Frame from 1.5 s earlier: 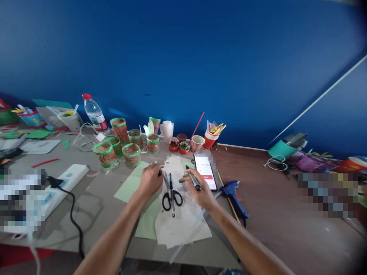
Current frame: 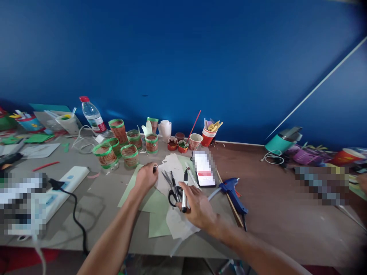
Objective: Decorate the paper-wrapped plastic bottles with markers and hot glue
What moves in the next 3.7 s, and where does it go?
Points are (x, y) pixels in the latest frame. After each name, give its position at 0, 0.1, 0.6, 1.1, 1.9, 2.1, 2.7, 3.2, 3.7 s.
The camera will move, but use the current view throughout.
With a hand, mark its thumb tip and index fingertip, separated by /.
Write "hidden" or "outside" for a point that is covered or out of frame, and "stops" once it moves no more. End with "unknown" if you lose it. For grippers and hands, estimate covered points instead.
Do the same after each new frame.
black and silver marker: (185, 190) (180, 191) (180, 178) (179, 171) (189, 200) (190, 192) (175, 200) (190, 190) (198, 182)
black marker cap: (155, 170) (155, 169) (154, 169) (148, 165) (151, 168) (152, 168) (151, 168) (155, 166) (174, 185)
black-handled scissors: (173, 190) (173, 190) (175, 176) (172, 168) (177, 172) stops
thin black and clear pen: (175, 187) (174, 185) (174, 172) (174, 166) (178, 170) stops
left hand: (155, 169)/(158, 166) (155, 169)/(158, 166) (156, 169)/(157, 166) (151, 165)/(153, 164) (152, 167)/(154, 165) (152, 167)/(154, 165) (153, 168)/(154, 165) (159, 166)/(161, 164) (185, 190)/(186, 183)
right hand: (181, 203)/(177, 183) (176, 204)/(174, 183) (182, 189)/(175, 173) (172, 173)/(172, 161) (188, 200)/(177, 194) (185, 195)/(180, 184) (177, 209)/(165, 196) (183, 192)/(181, 182) (190, 181)/(189, 173)

